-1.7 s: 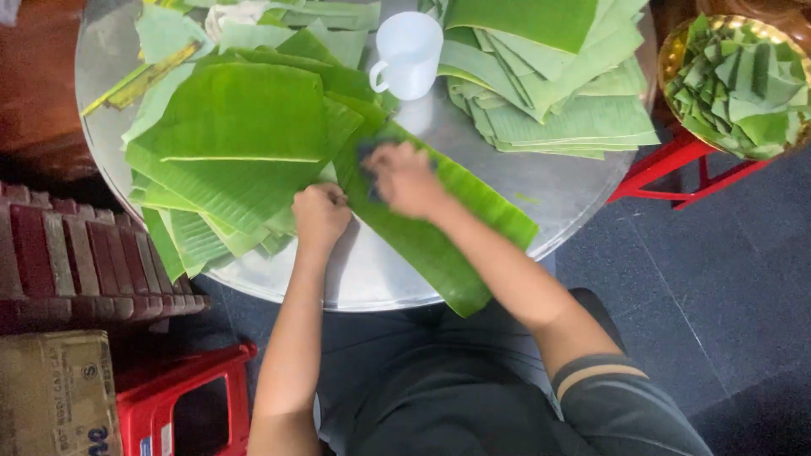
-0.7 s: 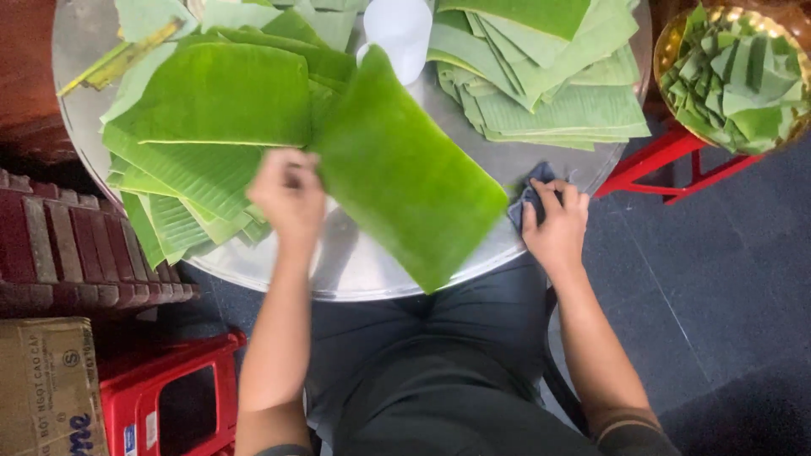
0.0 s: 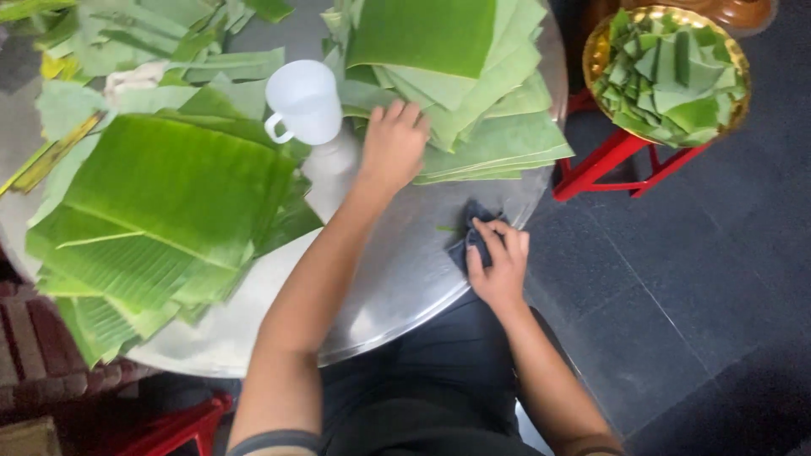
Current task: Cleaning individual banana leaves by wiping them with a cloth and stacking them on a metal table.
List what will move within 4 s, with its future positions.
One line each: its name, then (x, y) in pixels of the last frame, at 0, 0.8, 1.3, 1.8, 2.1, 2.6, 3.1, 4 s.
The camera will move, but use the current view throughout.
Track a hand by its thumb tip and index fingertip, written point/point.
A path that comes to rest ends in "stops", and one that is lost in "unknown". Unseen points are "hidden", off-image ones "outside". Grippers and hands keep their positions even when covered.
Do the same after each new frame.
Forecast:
dark blue cloth: (474, 237) (483, 248) (367, 259) (440, 233) (443, 215) (493, 46) (434, 132) (349, 297)
wide tapered banana leaf: (431, 89) (379, 245) (314, 281) (326, 269) (323, 275) (353, 254) (344, 257) (350, 247)
small square green banana leaf: (422, 34) (404, 145) (387, 216) (385, 211) (371, 223) (420, 51) (444, 63) (454, 78)
left hand: (422, 139)/(421, 132) (334, 306)/(337, 305) (259, 334)/(257, 331) (330, 326)/(319, 311) (314, 334)/(302, 318) (274, 320)/(256, 301) (289, 325)/(267, 308) (264, 324)/(261, 302)
right hand: (471, 245)/(473, 221) (489, 254)/(492, 235) (371, 283)/(357, 267) (440, 220)/(435, 199) (428, 206)/(423, 190) (511, 19)/(510, 6) (428, 113)/(442, 84) (347, 317)/(334, 307)

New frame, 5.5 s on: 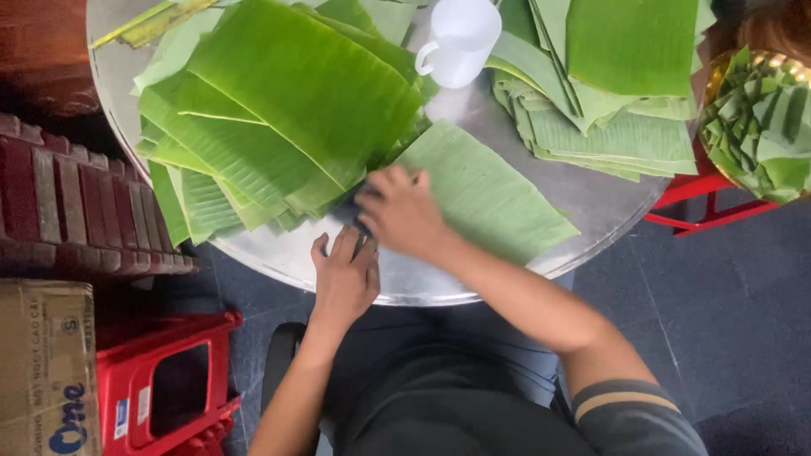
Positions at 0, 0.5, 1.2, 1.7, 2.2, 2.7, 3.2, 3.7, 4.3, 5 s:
dark blue cloth: (360, 210) (421, 145) (449, 138) (491, 163) (516, 190) (556, 206) (589, 227) (653, 264) (703, 268) (430, 146)
wide tapered banana leaf: (471, 196) (450, 217) (448, 211) (453, 205) (452, 204) (452, 206) (465, 212) (458, 206) (530, 203) (468, 223)
left hand: (371, 256)/(375, 241) (363, 257)/(377, 236) (362, 255)/(375, 237) (361, 255)/(375, 236) (358, 257)/(373, 240) (363, 256)/(374, 241) (406, 262)/(403, 245) (482, 296)/(483, 307) (413, 165)/(424, 182) (384, 219)/(390, 207)
right hand: (362, 218)/(362, 201) (433, 161)/(413, 155) (448, 140)/(439, 126) (489, 166)/(483, 153) (513, 195)/(509, 181) (557, 216)/(555, 199) (591, 231)/(591, 213) (667, 249)/(678, 232) (723, 264)/(744, 250) (427, 142)/(423, 141)

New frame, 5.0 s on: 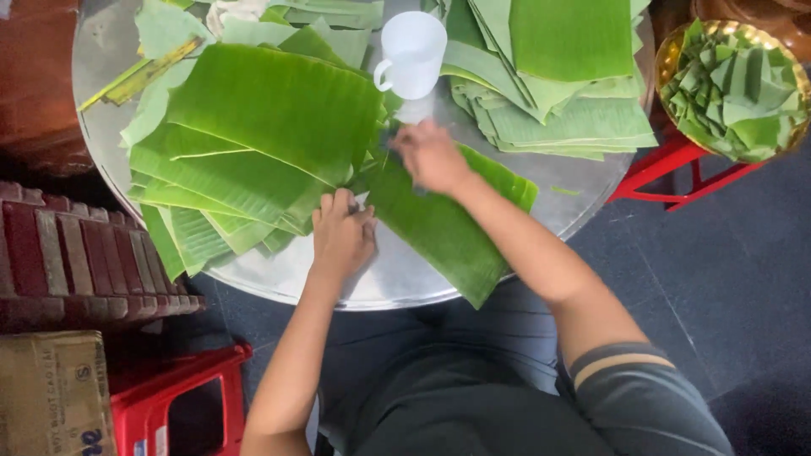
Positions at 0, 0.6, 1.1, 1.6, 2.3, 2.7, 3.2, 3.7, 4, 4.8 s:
dark blue cloth: (405, 152) (431, 202) (441, 261) (590, 215) (596, 207) (599, 204) (595, 214) (512, 237) (513, 227) (554, 193)
wide tapered banana leaf: (450, 222) (457, 196) (445, 194) (394, 156) (252, 127) stops
small square green banana leaf: (572, 35) (572, 35) (572, 35) (572, 35) (572, 35) (585, 25) (516, 106) (442, 216) (433, 206) (510, 253)
left hand: (368, 225)/(373, 213) (375, 218)/(374, 209) (386, 212)/(366, 184) (321, 151)/(312, 151) (504, 104)/(524, 75) (494, 80)/(505, 70) (410, 149)/(420, 148) (353, 219)/(351, 214) (345, 186)/(331, 173) (464, 223)/(469, 201)
right hand: (402, 148)/(399, 148) (426, 225)/(421, 211) (448, 292)/(432, 273) (600, 212)/(596, 198) (596, 208)/(596, 195) (600, 209)/(600, 194) (597, 214)/(598, 201) (501, 229)/(496, 194) (500, 217)/(493, 190) (555, 190)/(550, 198)

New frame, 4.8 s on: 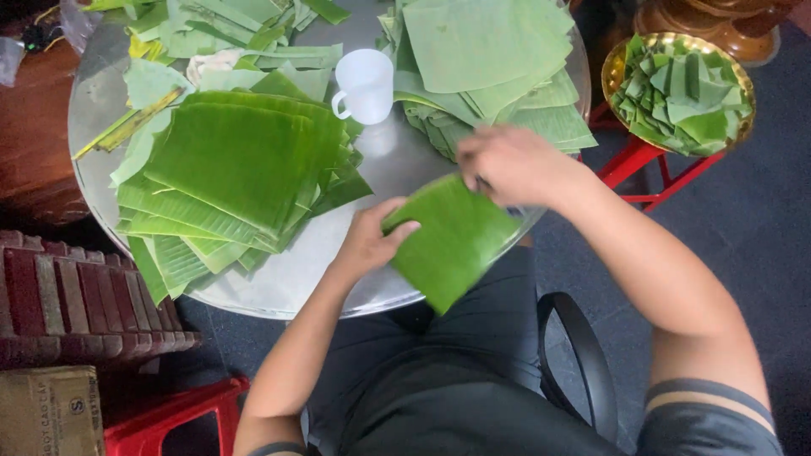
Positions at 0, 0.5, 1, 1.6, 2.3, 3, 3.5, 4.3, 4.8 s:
dark blue cloth: (485, 185) (372, 237) (358, 179) (369, 196) (391, 211) (494, 226) (562, 250) (534, 238) (337, 210)
small square green banana leaf: (450, 241) (421, 238) (417, 224) (422, 220) (418, 220) (415, 217) (423, 219) (405, 222) (409, 223)
left hand: (415, 222)/(419, 202) (390, 287)/(379, 262) (376, 239)/(367, 198) (352, 213)/(355, 197) (369, 243)/(356, 189) (422, 312)/(418, 284) (399, 299)/(407, 287) (330, 196)/(326, 186) (332, 234)/(329, 222)
right hand: (486, 181)/(483, 190) (376, 242)/(368, 235) (359, 184)/(353, 179) (374, 211)/(371, 203) (390, 221)/(390, 215) (495, 223)/(494, 208) (580, 228)/(565, 208) (532, 238)/(548, 197) (349, 235)/(336, 212)

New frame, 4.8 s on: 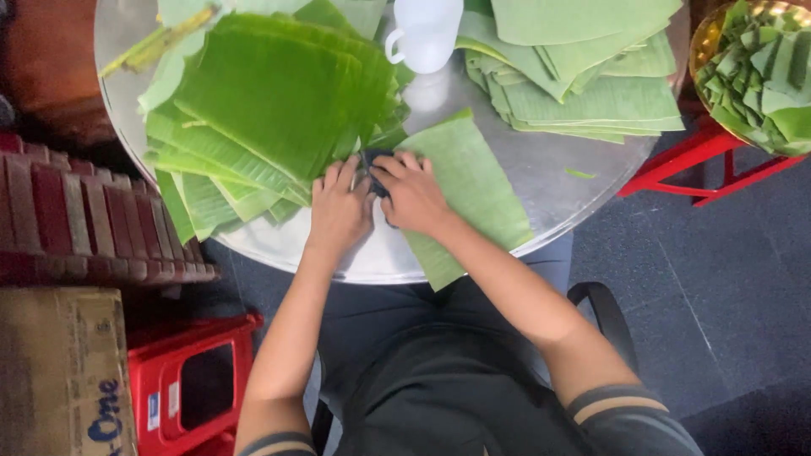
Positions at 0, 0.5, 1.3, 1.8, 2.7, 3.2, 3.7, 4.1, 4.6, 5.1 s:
dark blue cloth: (378, 170) (442, 267) (387, 162) (390, 169) (402, 308) (426, 173) (474, 163) (505, 189) (542, 182) (467, 147)
small square green banana leaf: (459, 196) (453, 195) (456, 197) (455, 198) (448, 196) (439, 201) (433, 199) (437, 193) (440, 190) (438, 183)
left hand: (369, 196)/(368, 182) (395, 210)/(369, 179) (393, 206)/(371, 170) (390, 206)/(371, 169) (381, 195)/(370, 170) (377, 209)/(370, 181) (387, 216)/(368, 171) (385, 212)/(369, 171) (439, 275)/(435, 242) (426, 266)/(433, 259)
right hand: (387, 199)/(376, 172) (463, 284)/(441, 277) (394, 185)/(386, 169) (400, 183)/(389, 169) (420, 316)/(402, 313) (435, 181)/(426, 169) (481, 182)/(483, 154) (509, 205)/(514, 179) (555, 182)/(544, 170) (473, 162)/(461, 154)

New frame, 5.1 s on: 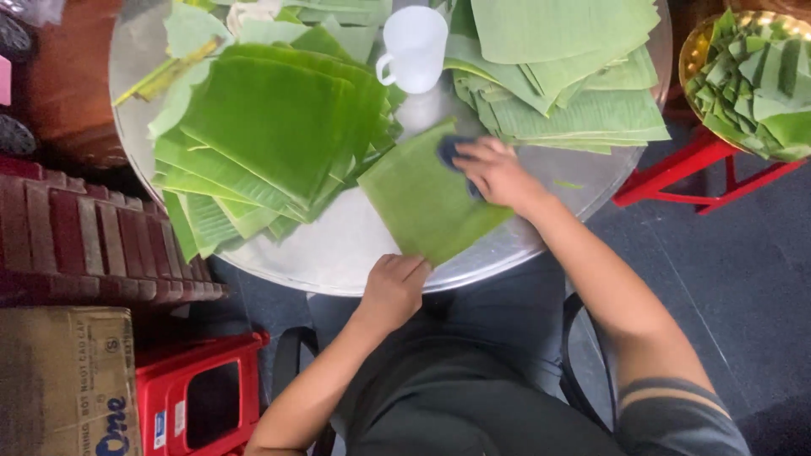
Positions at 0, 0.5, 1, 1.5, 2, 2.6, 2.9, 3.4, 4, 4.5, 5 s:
dark blue cloth: (459, 157) (538, 192) (546, 187) (579, 208) (367, 167) (456, 245) (456, 235) (408, 157) (454, 146) (485, 152) (511, 161)
small square green banana leaf: (433, 194) (273, 102) (249, 115) stops
pale rectangular banana leaf: (560, 28) (560, 28) (560, 28) (503, 99) (470, 148) (455, 163) (434, 195) (459, 203) (444, 211) stops
left hand: (423, 273)/(429, 267) (175, 88)/(170, 86) (442, 59)/(455, 46) (425, 167)/(424, 172) (354, 197)/(355, 186) (386, 199)/(357, 179) (386, 213)/(357, 179) (388, 223)/(359, 182) (382, 224)/(353, 181) stops
right hand: (465, 171)/(453, 164) (547, 204)/(539, 194) (552, 202)/(542, 195) (589, 207)/(580, 206) (382, 180)/(370, 171) (464, 256)/(449, 253) (464, 198)/(439, 196) (412, 177)/(408, 171) (451, 164)/(444, 152) (474, 175)/(472, 167) (497, 177)/(490, 171)

